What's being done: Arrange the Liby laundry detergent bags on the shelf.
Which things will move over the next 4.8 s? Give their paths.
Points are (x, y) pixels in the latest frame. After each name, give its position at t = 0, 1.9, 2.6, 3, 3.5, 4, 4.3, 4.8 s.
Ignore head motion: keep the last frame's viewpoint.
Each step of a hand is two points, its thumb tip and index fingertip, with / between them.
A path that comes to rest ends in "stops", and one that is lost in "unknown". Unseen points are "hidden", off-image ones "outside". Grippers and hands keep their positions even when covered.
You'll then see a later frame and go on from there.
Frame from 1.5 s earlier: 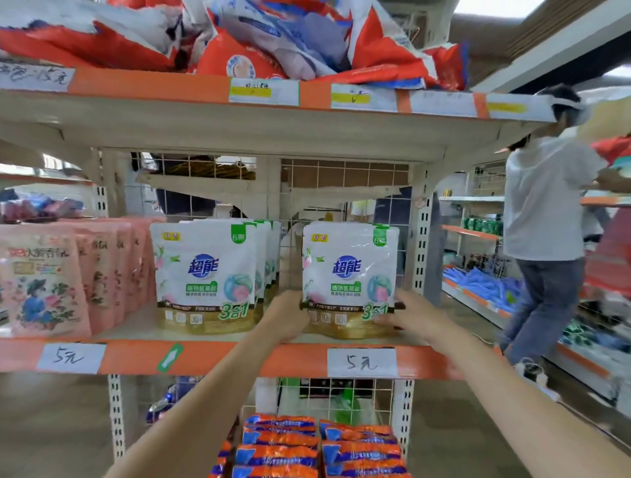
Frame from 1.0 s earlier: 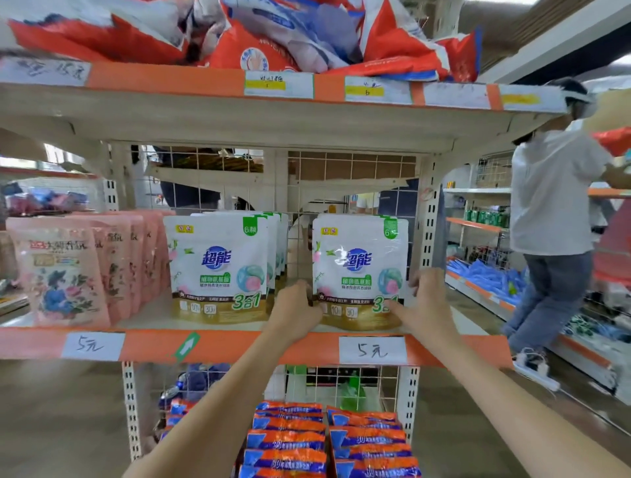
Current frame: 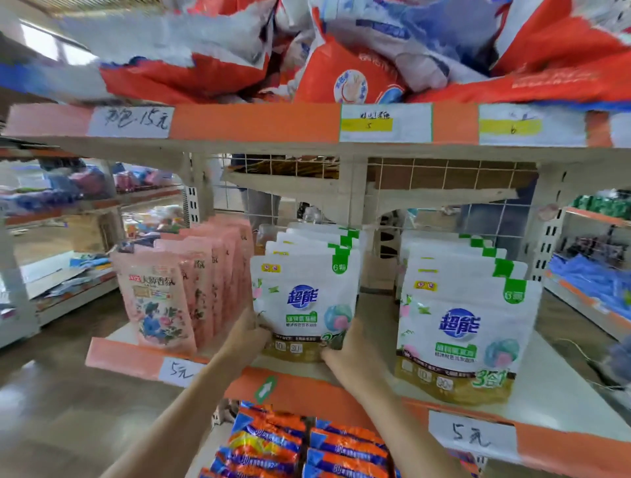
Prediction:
left hand: (267, 340)/(279, 312) outside outside outside outside outside outside outside
right hand: (327, 343)/(338, 320) outside outside (518, 34)/(511, 54) outside outside outside outside

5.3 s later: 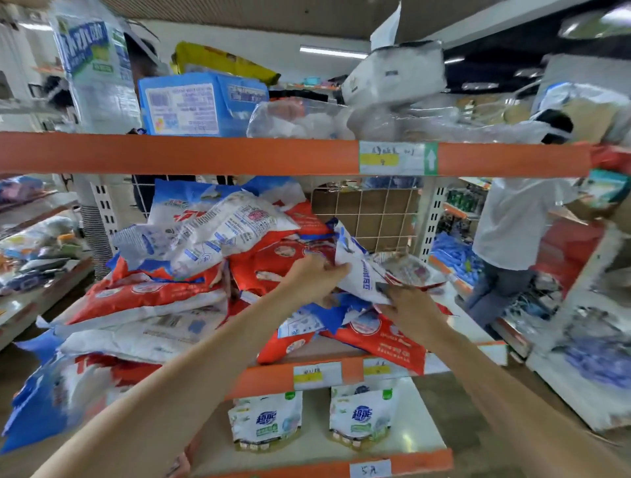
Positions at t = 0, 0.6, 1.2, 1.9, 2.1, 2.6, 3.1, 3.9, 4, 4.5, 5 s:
red, white and blue Liby bag: (363, 276) (391, 281) (357, 247) (209, 254) (200, 239) (203, 244) (199, 247) stops
red, white and blue Liby bag: (409, 269) (409, 269) (409, 269) (409, 269) (409, 269) (409, 269) (398, 268) (393, 258) (392, 266) (357, 262) (236, 233)
left hand: (351, 266)/(336, 285) (356, 256)/(352, 249) (319, 208)/(315, 205) (171, 249)/(123, 225) (227, 263)/(192, 233) (235, 269)/(232, 250) (389, 280)/(377, 277) (413, 250)/(393, 272) (429, 247)/(406, 267) (349, 245)/(350, 236) (178, 227)/(177, 232)
right hand: (376, 299)/(376, 283) (407, 284)/(397, 296) (383, 257)/(371, 266) (249, 241)/(266, 208) (243, 225)/(260, 201) (278, 253)/(275, 239) (441, 286)/(422, 267) (424, 260)/(421, 254) (419, 266)/(413, 256) (397, 258)/(391, 266) (299, 241)/(303, 232)

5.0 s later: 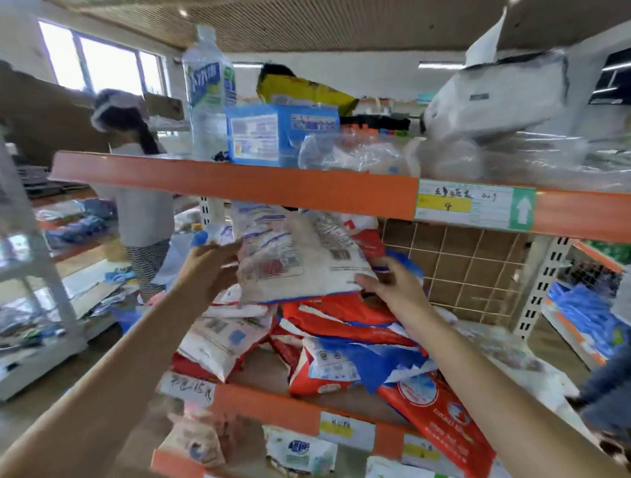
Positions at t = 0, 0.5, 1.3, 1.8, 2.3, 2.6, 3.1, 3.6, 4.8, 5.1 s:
red, white and blue Liby bag: (513, 360) (513, 360) (511, 375) (536, 320) (542, 321) (604, 353) (536, 334) (524, 323) (500, 290) (512, 290)
left hand: (241, 242)/(240, 246) (281, 263)/(267, 247) (460, 359)/(442, 350) (475, 340)/(447, 350) (496, 338)/(486, 341) (537, 362)/(511, 335) (500, 369)/(471, 339) (477, 350)/(464, 326) (452, 307)/(450, 303) (473, 327)/(477, 323)
right hand: (354, 275)/(362, 265) (345, 255)/(351, 245) (541, 454)/(515, 378) (587, 348)/(587, 363) (600, 381)/(574, 364) outside/(630, 401) (543, 378)/(562, 367) (549, 383)/(538, 365) (517, 323)/(510, 315) (520, 331)/(539, 332)

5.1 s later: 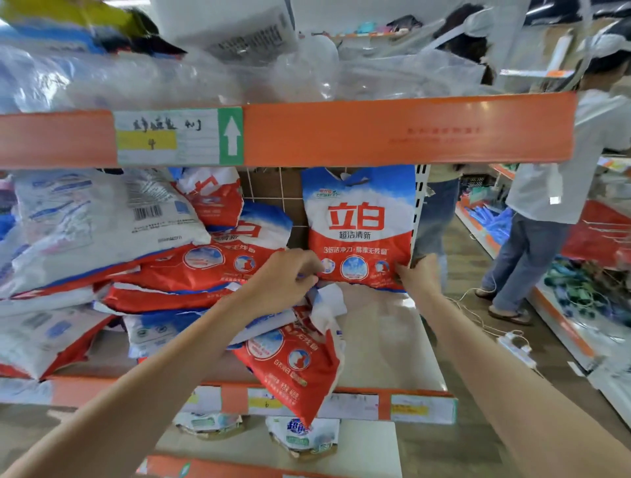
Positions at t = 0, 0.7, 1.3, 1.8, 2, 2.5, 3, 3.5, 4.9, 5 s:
red, white and blue Liby bag: (104, 227) (104, 227) (104, 227) (104, 227) (104, 227) (104, 227) (104, 227) (134, 232) (380, 301) (386, 295)
red, white and blue Liby bag: (358, 229) (379, 180) stops
red, white and blue Liby bag: (294, 357) (292, 353) (376, 362) (361, 332) (364, 270) (340, 242) (232, 242) stops
left hand: (315, 273)/(323, 268) (280, 318)/(273, 308) (359, 336)/(349, 307) (343, 310)/(335, 301) (342, 260)/(338, 257) (317, 260)/(316, 250) (196, 265)/(210, 252) (152, 296)/(146, 232) (343, 318)/(344, 292) (343, 307)/(342, 289)
right hand: (393, 265)/(412, 263) (348, 331)/(352, 344) (446, 359)/(442, 350) (440, 320)/(433, 318) (437, 252)/(433, 255) (392, 273)/(407, 269) (240, 246)/(239, 250) (189, 240)/(196, 240) (408, 319)/(441, 283) (423, 312)/(453, 278)

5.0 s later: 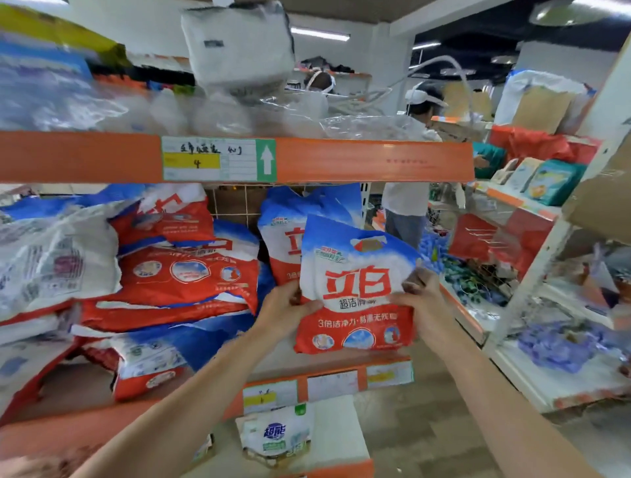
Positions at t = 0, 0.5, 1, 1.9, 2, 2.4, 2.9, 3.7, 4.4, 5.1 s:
red, white and blue Liby bag: (57, 264) (57, 264) (57, 264) outside outside (92, 267) (225, 284) (330, 280) stops
red, white and blue Liby bag: (357, 286) (336, 269) (320, 260) (318, 259) (318, 259) (318, 259) (318, 259) (318, 259) (318, 259) hidden
left hand: (321, 301)/(317, 287) (290, 268)/(290, 268) (283, 276)/(274, 263) (68, 313)/(65, 263) (42, 331)/(35, 265) (64, 327)/(121, 289) (192, 303)/(217, 268) (284, 304)/(287, 263) (175, 290)/(174, 265) (101, 272)/(83, 261)
right hand: (385, 296)/(403, 267) (367, 313)/(368, 302) (351, 285)/(373, 278) (75, 259)/(119, 268) (92, 259)/(113, 261) (196, 294)/(216, 257) (281, 312)/(289, 275) (354, 302)/(359, 280) (237, 276)/(236, 276) (201, 261)/(214, 274)

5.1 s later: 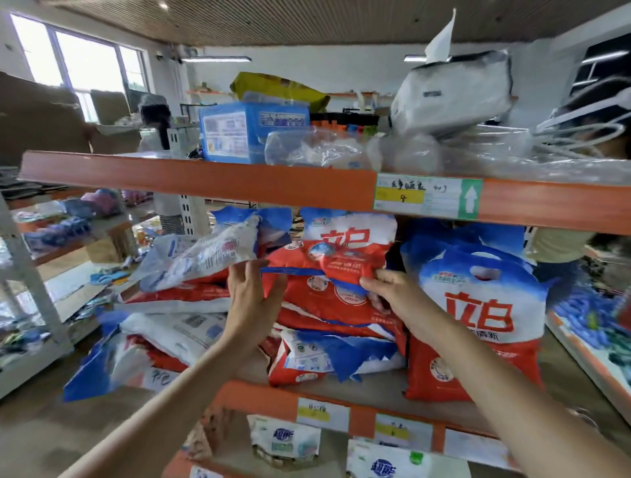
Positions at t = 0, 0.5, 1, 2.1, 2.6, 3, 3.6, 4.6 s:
red, white and blue Liby bag: (335, 246) (346, 285) (490, 335) (485, 326) stops
red, white and blue Liby bag: (330, 294) (330, 294) (330, 294) (330, 294) (351, 282) (325, 312) (473, 338) (469, 323)
left hand: (284, 274)/(270, 262) (312, 290)/(308, 282) (438, 352)/(419, 330) (415, 334)/(410, 344) (348, 298)/(321, 299) (299, 324)/(293, 306) (436, 376)/(420, 347) (428, 378)/(410, 350)
right hand: (357, 280)/(370, 295) (395, 321)/(387, 317) (527, 403)/(522, 375) (491, 379)/(499, 376) (387, 319)/(387, 319) (364, 325)/(378, 343) (524, 390)/(538, 379) (514, 381)/(552, 381)

